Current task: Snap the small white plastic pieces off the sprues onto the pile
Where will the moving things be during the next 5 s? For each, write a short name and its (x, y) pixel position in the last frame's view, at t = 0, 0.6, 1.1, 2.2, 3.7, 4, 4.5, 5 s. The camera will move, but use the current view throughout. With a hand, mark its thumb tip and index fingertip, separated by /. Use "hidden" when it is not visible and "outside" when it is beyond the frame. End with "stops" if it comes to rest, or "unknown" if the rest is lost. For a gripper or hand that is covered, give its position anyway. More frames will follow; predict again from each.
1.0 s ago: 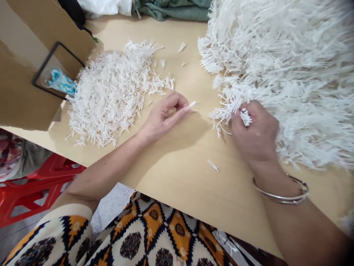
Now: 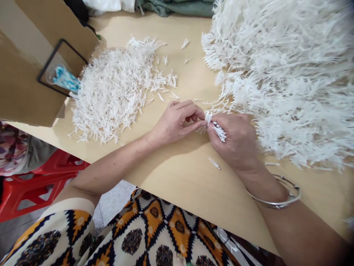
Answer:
bunch of white plastic sprues: (212, 124) (223, 115) (218, 119) (217, 121) (228, 115) (223, 117) (214, 121) (221, 118)
left hand: (211, 123)/(202, 120) (200, 127)/(193, 129) (203, 110)/(195, 110) (171, 88)/(167, 92) (173, 92)/(172, 94) (197, 103)/(194, 107) (187, 104)/(184, 109) (186, 95)/(183, 101)
right hand: (210, 123)/(208, 126) (222, 115)/(221, 119) (217, 120)/(213, 120) (216, 121)/(216, 125) (224, 113)/(225, 117) (220, 118)/(219, 118) (209, 124)/(210, 127) (217, 118)/(215, 122)

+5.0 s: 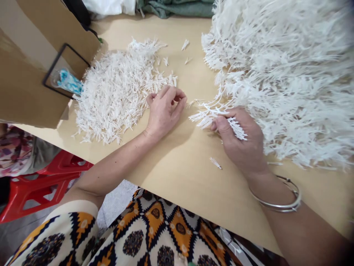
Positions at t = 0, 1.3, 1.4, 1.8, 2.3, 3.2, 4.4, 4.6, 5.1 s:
bunch of white plastic sprues: (221, 118) (226, 119) (224, 117) (229, 114) (217, 120) (228, 116) (217, 126) (210, 133) (230, 115)
left hand: (186, 96)/(184, 102) (174, 98)/(178, 99) (173, 97)/(177, 94) (199, 110)/(195, 99) (192, 112)/(190, 115) (181, 102)/(179, 107) (189, 107)/(187, 113) (185, 101)/(182, 108) (203, 111)/(199, 102)
right hand: (217, 119)/(215, 122) (223, 120)/(220, 122) (222, 117)/(221, 121) (226, 114)/(224, 117) (211, 120)/(210, 124) (223, 116)/(221, 120) (208, 128)/(206, 128) (206, 131)/(204, 131) (224, 113)/(219, 118)

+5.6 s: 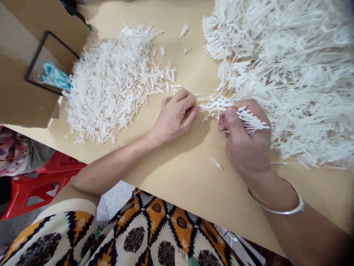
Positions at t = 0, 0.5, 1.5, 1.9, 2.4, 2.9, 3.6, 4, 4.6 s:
bunch of white plastic sprues: (233, 115) (232, 117) (221, 118) (211, 123) (212, 121) (212, 122) (209, 120) (208, 120) (207, 122)
left hand: (197, 107)/(192, 116) (182, 88)/(168, 89) (210, 114)/(206, 113) (209, 118)/(209, 114) (200, 113)/(203, 115) (198, 120)/(201, 109) (184, 100)/(188, 94) (200, 111)/(190, 116) (189, 94)/(186, 101)

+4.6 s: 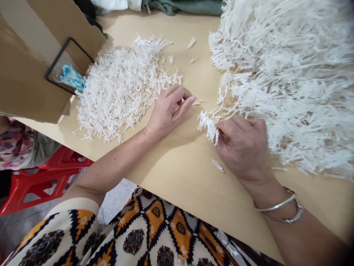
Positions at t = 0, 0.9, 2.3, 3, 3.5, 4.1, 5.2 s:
bunch of white plastic sprues: (211, 126) (200, 128) (220, 113) (214, 119) (222, 113) (214, 120) (213, 119)
left hand: (196, 98)/(192, 104) (181, 92)/(174, 100) (211, 121)/(204, 119) (178, 94)/(175, 97) (210, 121)/(206, 122) (180, 92)/(171, 100) (188, 107)/(187, 110)
right hand: (219, 126)/(216, 136) (211, 132)/(209, 139) (221, 117)/(225, 119) (215, 125)/(218, 128) (222, 118)/(225, 121) (217, 124)/(218, 127) (216, 123)/(217, 125)

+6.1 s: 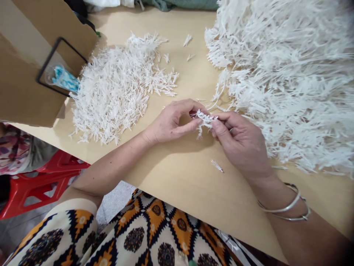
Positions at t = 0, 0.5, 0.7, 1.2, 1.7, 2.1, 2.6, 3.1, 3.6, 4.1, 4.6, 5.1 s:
bunch of white plastic sprues: (206, 120) (206, 119) (208, 122) (212, 119) (207, 121) (205, 121) (211, 123) (224, 121) (276, 110) (227, 126) (252, 118) (219, 130)
left hand: (205, 120)/(209, 116) (201, 111)/(196, 116) (183, 95)/(180, 102) (193, 107)/(201, 95) (207, 119)/(204, 121) (187, 103)/(186, 109) (182, 94)/(180, 87) (203, 125)/(209, 118) (203, 123)/(204, 113) (205, 115)/(208, 109) (205, 151)/(206, 149) (216, 132)/(235, 114)
right hand: (211, 122)/(207, 123) (210, 122)/(216, 119) (211, 124)/(216, 126) (220, 117)/(221, 118) (211, 121)/(213, 117) (210, 126)/(214, 124) (218, 120)/(218, 117) (230, 114)/(235, 113) (284, 101)/(284, 101) (234, 115)/(237, 112) (251, 107)/(255, 104) (222, 120)/(228, 116)

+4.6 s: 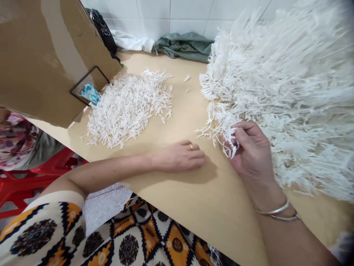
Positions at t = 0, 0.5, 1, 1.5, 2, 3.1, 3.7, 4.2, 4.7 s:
bunch of white plastic sprues: (231, 138) (206, 144) (198, 140) (204, 135) stops
left hand: (197, 162)/(198, 161) (204, 144)/(216, 133) (197, 138)/(191, 137) (199, 138)/(192, 138) (202, 140)/(195, 138) (190, 130)/(188, 128) (201, 139)/(196, 136) (205, 146)/(197, 136) (203, 143)/(195, 147)
right hand: (229, 130)/(233, 128) (209, 137)/(214, 134) (199, 144)/(202, 138) (208, 136)/(207, 142) (198, 141)/(198, 140) (203, 138)/(204, 139) (203, 138)/(203, 139) (201, 139)/(200, 140) (202, 139)/(201, 142)

